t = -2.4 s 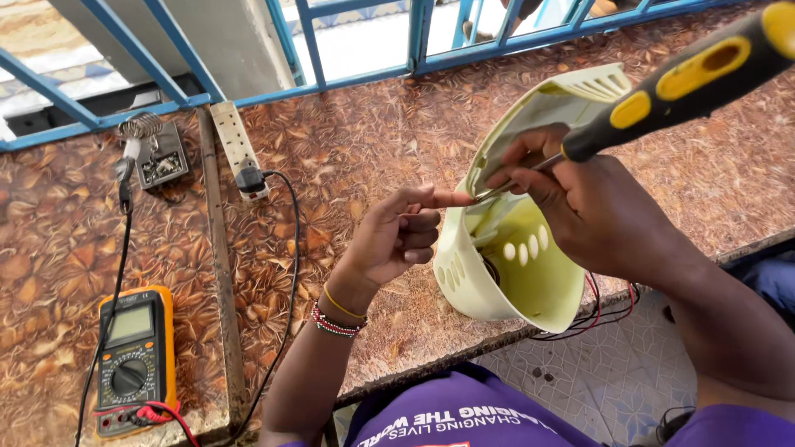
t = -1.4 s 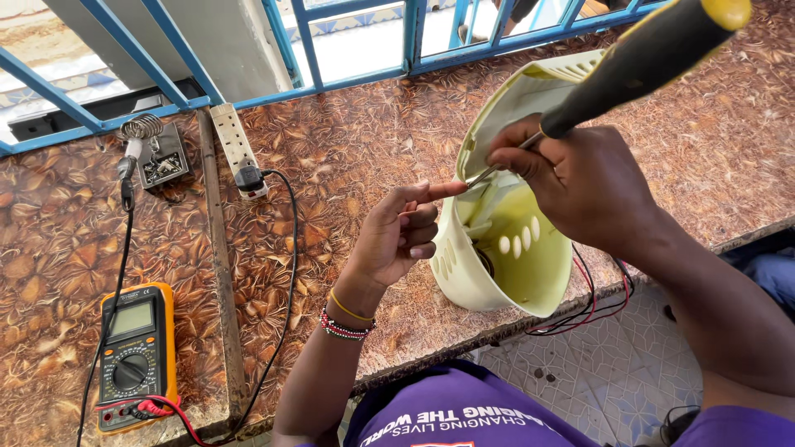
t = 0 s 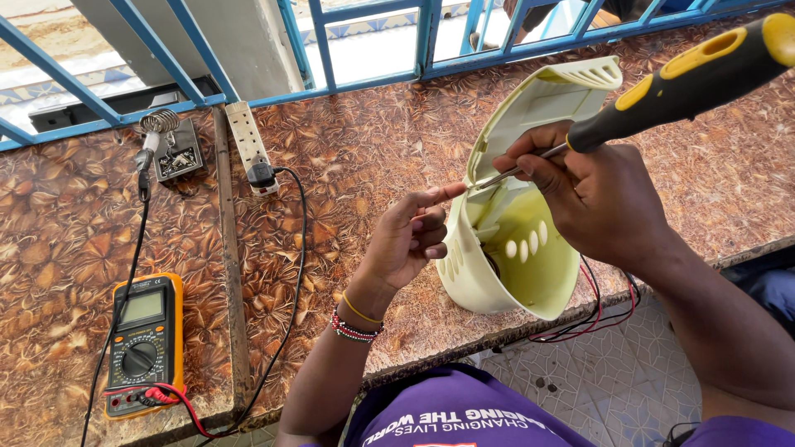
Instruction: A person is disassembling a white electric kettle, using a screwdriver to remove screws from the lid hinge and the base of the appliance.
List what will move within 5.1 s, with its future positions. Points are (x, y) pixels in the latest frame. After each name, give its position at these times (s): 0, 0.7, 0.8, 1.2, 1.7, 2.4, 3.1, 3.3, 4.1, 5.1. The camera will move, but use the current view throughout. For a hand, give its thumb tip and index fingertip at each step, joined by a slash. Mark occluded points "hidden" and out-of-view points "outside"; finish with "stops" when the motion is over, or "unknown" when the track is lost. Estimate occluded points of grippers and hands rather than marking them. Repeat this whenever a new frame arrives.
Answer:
white electric kettle: (509, 238) (509, 238) (509, 238) (507, 237) (550, 249) (600, 240) (592, 230) (591, 231) (492, 228) (437, 217)
black and yellow screwdriver: (627, 112) (599, 194) (597, 201) (589, 225) (667, 239) (706, 236) (687, 231) (686, 231) (569, 199) (498, 184)
left hand: (437, 203)/(466, 194) (397, 198)/(401, 207) (405, 201)/(406, 209) (418, 198)/(423, 207) (428, 209)/(426, 213) (471, 214)/(465, 207) (515, 201)/(503, 196) (512, 197)/(498, 200) (339, 230)/(339, 233) (198, 283)/(205, 280)
right hand: (524, 165)/(512, 169) (662, 222)/(605, 227) unknown

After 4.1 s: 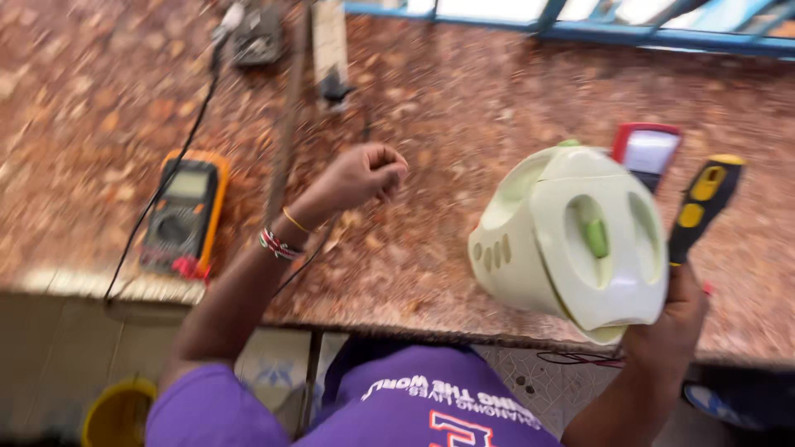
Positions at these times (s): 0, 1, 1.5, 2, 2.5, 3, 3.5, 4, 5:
white electric kettle: (571, 238) (514, 205) (513, 206) (520, 210) (526, 210) (519, 203) (521, 204) (536, 197) (456, 155)
black and yellow screwdriver: (683, 242) (606, 195) (607, 197) (607, 199) (609, 207) (608, 202) (608, 204) (612, 250) (579, 303)
left hand: (403, 179)/(403, 182) (250, 181)/(257, 180) (410, 231)/(397, 179) (503, 289)/(570, 163) (548, 168)/(562, 115) (491, 76)/(499, 51) (507, 85)/(489, 111) (497, 276)/(534, 152) (435, 102)/(415, 137)
right hand: (626, 274)/(640, 257) (560, 223)/(573, 205) (560, 228)/(574, 210) (556, 235)/(578, 204) (573, 229)/(578, 204) (572, 230)/(579, 203) (575, 228)/(582, 202) (606, 272)/(585, 265) (557, 312)/(570, 298)

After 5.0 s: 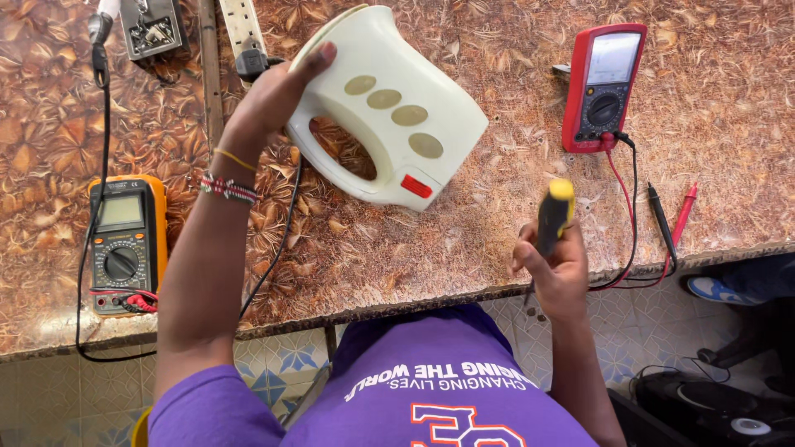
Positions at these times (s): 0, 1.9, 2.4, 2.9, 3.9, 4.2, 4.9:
white electric kettle: (385, 109) hidden hidden (400, 119) (399, 104) (400, 100) (390, 107)
black and yellow screwdriver: (547, 238) (493, 269) (497, 271) (523, 255) (535, 238) stops
right hand: (525, 253)/(537, 235) (512, 298)/(505, 272) (529, 296)/(503, 282) (532, 274)/(534, 265) (571, 284)/(593, 264) (570, 284)/(581, 261) (579, 283)/(591, 261)

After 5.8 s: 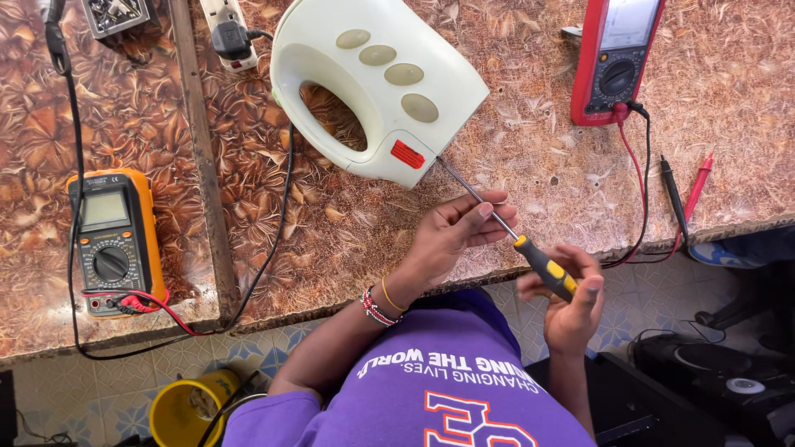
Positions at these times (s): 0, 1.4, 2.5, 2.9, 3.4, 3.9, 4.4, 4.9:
white electric kettle: (376, 84) (376, 84) (371, 91) (371, 87) (357, 77) (362, 79) (375, 83) (368, 76)
black and yellow screwdriver: (520, 242) (531, 242) (520, 230) (521, 230) (525, 224) (526, 228) (527, 235) (539, 224)
left hand: (493, 214)/(506, 203) (431, 185)/(442, 173) (437, 195)/(363, 152) (427, 190)/(361, 154) (401, 178)/(348, 149) (416, 175)/(357, 145) (426, 187)/(365, 155) (422, 188)/(367, 165)
right hand: (603, 286)/(562, 255) (565, 287)/(586, 264) (550, 272)/(568, 254) (553, 273)/(571, 254) (559, 271)/(579, 252) (557, 276)/(581, 256) (584, 268)/(556, 267) (571, 265)/(587, 246)

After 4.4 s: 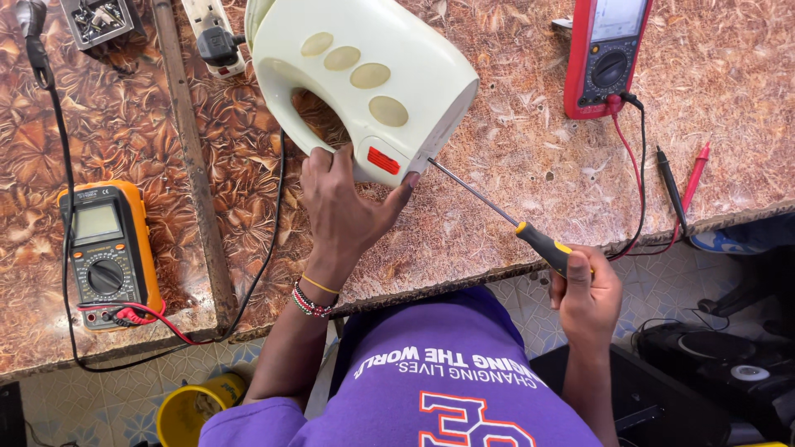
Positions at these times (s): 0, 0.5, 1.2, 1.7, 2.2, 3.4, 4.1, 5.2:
white electric kettle: (360, 81) (352, 74) (355, 84) (369, 94) (373, 98) (381, 103) (381, 90) (387, 91)
black and yellow screwdriver: (522, 228) (531, 216) (512, 237) (518, 242) (509, 243) (530, 240) (542, 233) (549, 229)
left hand: (416, 185)/(353, 155) (412, 186)/(355, 165) (417, 195)/(356, 170) (420, 207)/(362, 176) (424, 215)/(366, 172) (424, 225)/(367, 179) (435, 213)/(374, 174) (448, 211)/(382, 170)
right hand: (580, 260)/(552, 260) (567, 257)/(582, 238) (541, 263)/(517, 243) (542, 265)/(519, 242) (517, 266)/(508, 243) (616, 260)/(566, 246) (597, 271)/(593, 254) (587, 274)/(601, 250)

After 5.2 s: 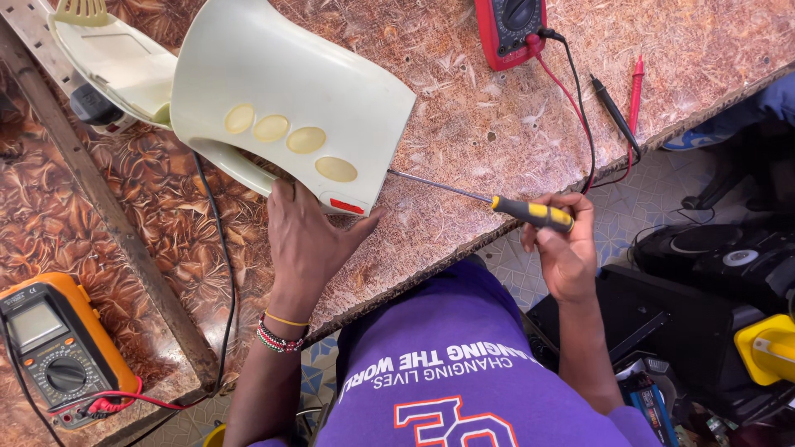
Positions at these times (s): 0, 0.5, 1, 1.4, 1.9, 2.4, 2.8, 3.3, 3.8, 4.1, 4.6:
black and yellow screwdriver: (497, 202) (494, 208) (493, 209) (492, 211) (496, 213) (500, 215) (507, 185) (432, 154) stops
left hand: (390, 215)/(314, 190) (378, 229)/(313, 186) (328, 239)/(321, 232) (389, 238)/(405, 217) (385, 214)/(397, 191) (383, 225)/(402, 203) (401, 239)/(417, 225) (400, 257)/(416, 245) (369, 255)/(378, 240) (218, 305)/(236, 289) (83, 291)/(103, 281)
right hand: (549, 233)/(558, 204) (560, 219)/(541, 206) (539, 236)/(548, 208) (538, 236)/(543, 219) (543, 236)/(551, 220) (548, 236)/(559, 218) (537, 225)/(555, 212) (403, 205)/(401, 187) (390, 258)/(390, 234) (470, 191)/(498, 147) (479, 181)/(491, 147)

